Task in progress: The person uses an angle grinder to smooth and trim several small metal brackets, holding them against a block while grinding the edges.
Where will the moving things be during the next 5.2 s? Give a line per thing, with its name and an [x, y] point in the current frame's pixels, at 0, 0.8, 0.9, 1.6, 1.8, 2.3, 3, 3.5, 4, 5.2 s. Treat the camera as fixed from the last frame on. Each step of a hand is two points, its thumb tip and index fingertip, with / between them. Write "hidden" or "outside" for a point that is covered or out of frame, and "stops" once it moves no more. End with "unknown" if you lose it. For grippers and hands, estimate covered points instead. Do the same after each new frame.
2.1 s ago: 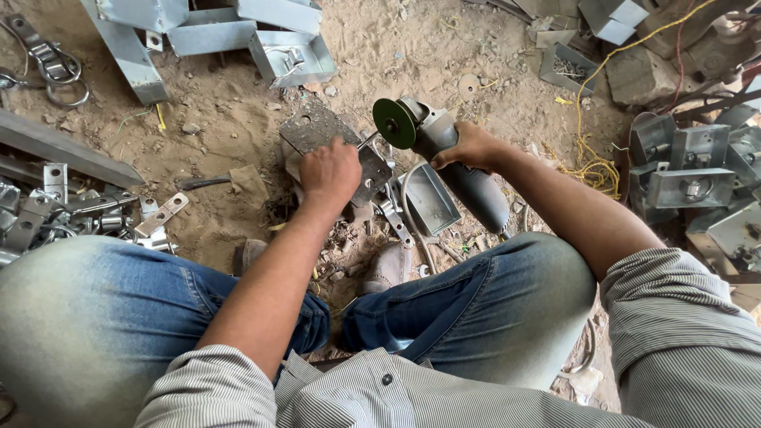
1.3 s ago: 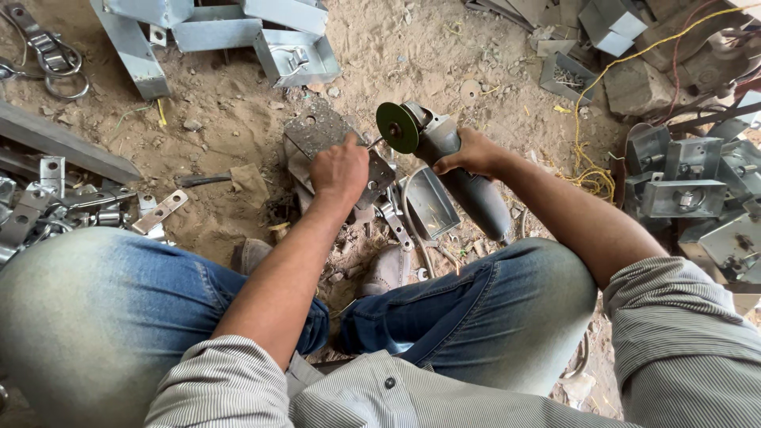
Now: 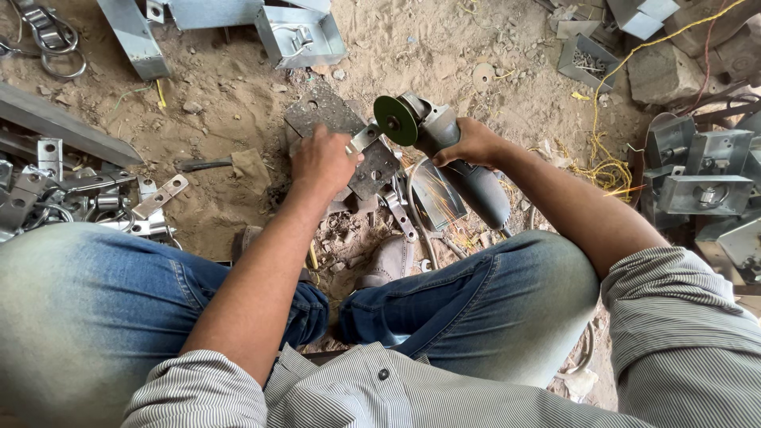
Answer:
angle grinder with green disc: [452, 155] [453, 157] [453, 156] [453, 156] [451, 149] [451, 150] [447, 142] [451, 149] [450, 150] [467, 151]
left hand: [360, 159]/[349, 145] [363, 158]/[350, 146] [363, 158]/[350, 146] [364, 159]/[351, 147] [364, 159]/[351, 150] [359, 157]/[350, 151] [364, 159]/[353, 153] [366, 157]/[354, 151] [362, 157]/[351, 154] [341, 150]/[337, 152]
right hand: [439, 164]/[446, 141] [439, 166]/[452, 137] [439, 167]/[449, 138] [439, 165]/[442, 140] [436, 159]/[449, 129] [435, 160]/[452, 133] [430, 153]/[451, 124] [438, 160]/[447, 133] [438, 163]/[446, 136] [461, 157]/[469, 138]

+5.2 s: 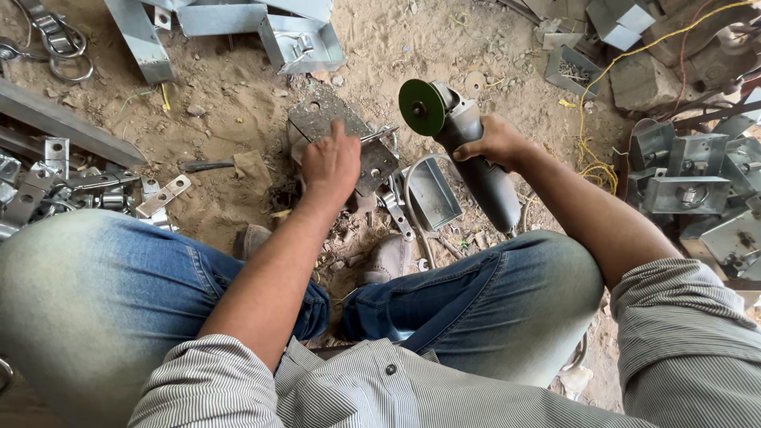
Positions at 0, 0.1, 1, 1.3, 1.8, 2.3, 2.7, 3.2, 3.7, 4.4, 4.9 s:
angle grinder with green disc: [466, 152] [464, 153] [573, 93] [603, 111] [607, 147] [598, 154] [589, 151] [596, 140] [597, 143] [570, 137] [478, 140]
steel bracket with ring: [371, 138] [372, 138] [249, 117] [118, 142] [44, 207] hidden hidden hidden hidden hidden hidden
steel bracket with ring: hidden hidden hidden hidden hidden [421, 148] [408, 151] [399, 153] [433, 106] [369, 133] [368, 132]
left hand: [341, 151]/[338, 154] [344, 151]/[341, 152] [253, 127]/[250, 104] [114, 161]/[109, 153] [54, 216]/[30, 208] [223, 151]/[210, 120] [444, 141]/[442, 137] [393, 142]/[395, 135] [427, 100]/[413, 98] [360, 155]/[341, 115] [366, 166]/[352, 126]
right hand: [461, 158]/[468, 139] [458, 157]/[465, 135] [565, 96]/[572, 86] [600, 104]/[602, 104] [613, 128]/[599, 135] [611, 129]/[610, 130] [594, 134]/[598, 135] [585, 138]/[591, 134] [588, 136]/[600, 132] [556, 135]/[566, 124] [468, 147]/[476, 123]

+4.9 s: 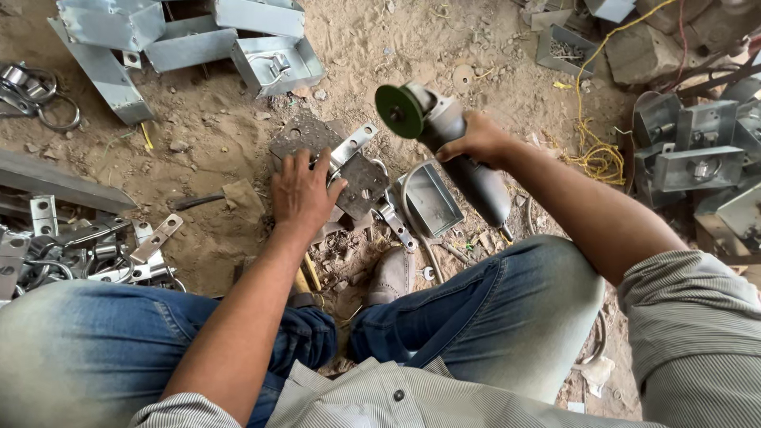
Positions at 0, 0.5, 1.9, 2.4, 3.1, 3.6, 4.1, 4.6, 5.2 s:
angle grinder with green disc: [454, 149] [438, 159] [436, 159] [434, 158] [443, 163] [430, 152] [427, 144] stops
right hand: [444, 158]/[451, 131] [431, 169]/[429, 146] [424, 169]/[430, 140] [424, 167]/[437, 138] [431, 174]/[443, 144] [419, 159]/[432, 130] [414, 155]/[427, 129] [420, 157]/[426, 140] [417, 159]/[431, 134]

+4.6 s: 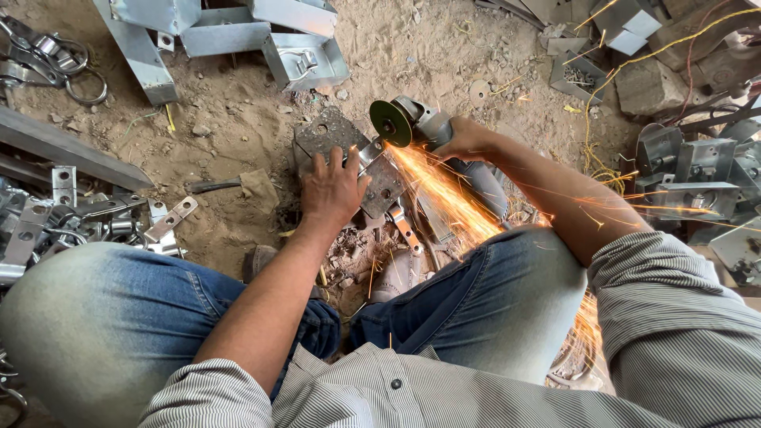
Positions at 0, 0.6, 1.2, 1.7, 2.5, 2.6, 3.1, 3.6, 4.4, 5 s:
angle grinder with green disc: [446, 152] [445, 150] [452, 155] [450, 154] [475, 159] [468, 154] [457, 159] [456, 163] stops
left hand: [370, 180]/[351, 149] [368, 180]/[351, 149] [369, 177]/[350, 145] [369, 178]/[351, 146] [372, 168]/[354, 162] [369, 164]/[351, 166] [367, 164]/[351, 169] [370, 168]/[354, 173] [357, 182]/[341, 147] [361, 182]/[345, 153]
right hand: [436, 159]/[442, 144] [433, 162]/[448, 139] [442, 163]/[446, 147] [438, 163]/[448, 141] [466, 165]/[474, 143] [459, 159]/[467, 136] [445, 166]/[454, 144] [445, 170]/[456, 149] stops

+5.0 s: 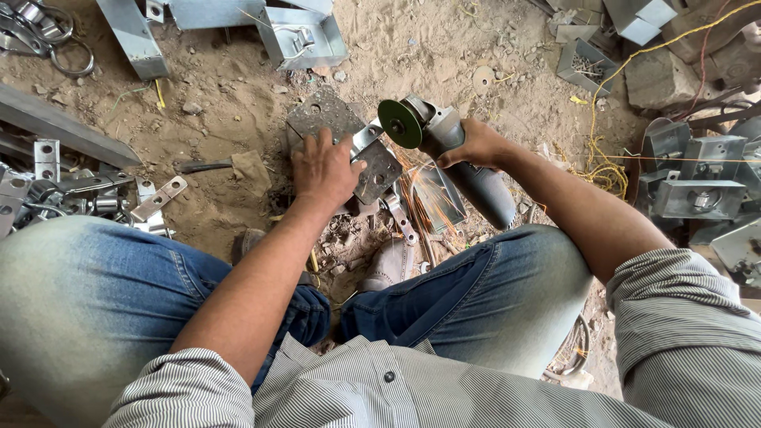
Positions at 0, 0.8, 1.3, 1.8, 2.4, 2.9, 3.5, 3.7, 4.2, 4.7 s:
angle grinder with green disc: [454, 157] [456, 158] [458, 146] [453, 153] [452, 151] [452, 151] [449, 147] stops
right hand: [445, 164]/[455, 140] [447, 168]/[455, 142] [449, 154]/[457, 136] [445, 163]/[457, 141] [441, 162]/[445, 139] [441, 162]/[464, 131] [437, 155]/[450, 119] [434, 152]/[448, 125] stops

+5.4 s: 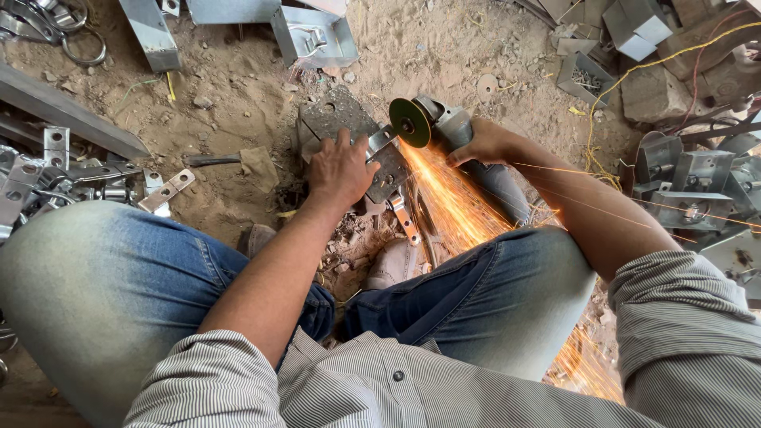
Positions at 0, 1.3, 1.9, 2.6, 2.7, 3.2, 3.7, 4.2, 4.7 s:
angle grinder with green disc: [465, 155] [455, 146] [459, 149] [471, 165] [483, 166] [597, 122] [590, 142] [591, 151] [586, 159]
steel bracket with ring: [378, 141] [376, 142] [376, 142] [373, 138] [375, 134] [127, 77] [3, 161] hidden hidden
left hand: [377, 169]/[360, 141] [375, 170]/[360, 141] [376, 168]/[360, 141] [374, 167]/[359, 138] [374, 163]/[359, 132] [139, 113]/[120, 90] [18, 199]/outside [337, 194]/[339, 157] [410, 198]/[407, 188]
right hand: [451, 164]/[465, 137] [445, 155]/[460, 128] [446, 155]/[455, 131] [464, 173]/[474, 155] [474, 172]/[488, 150] [600, 108]/[605, 89] [592, 132]/[593, 129] [601, 125]/[604, 125] [588, 139]/[597, 132]

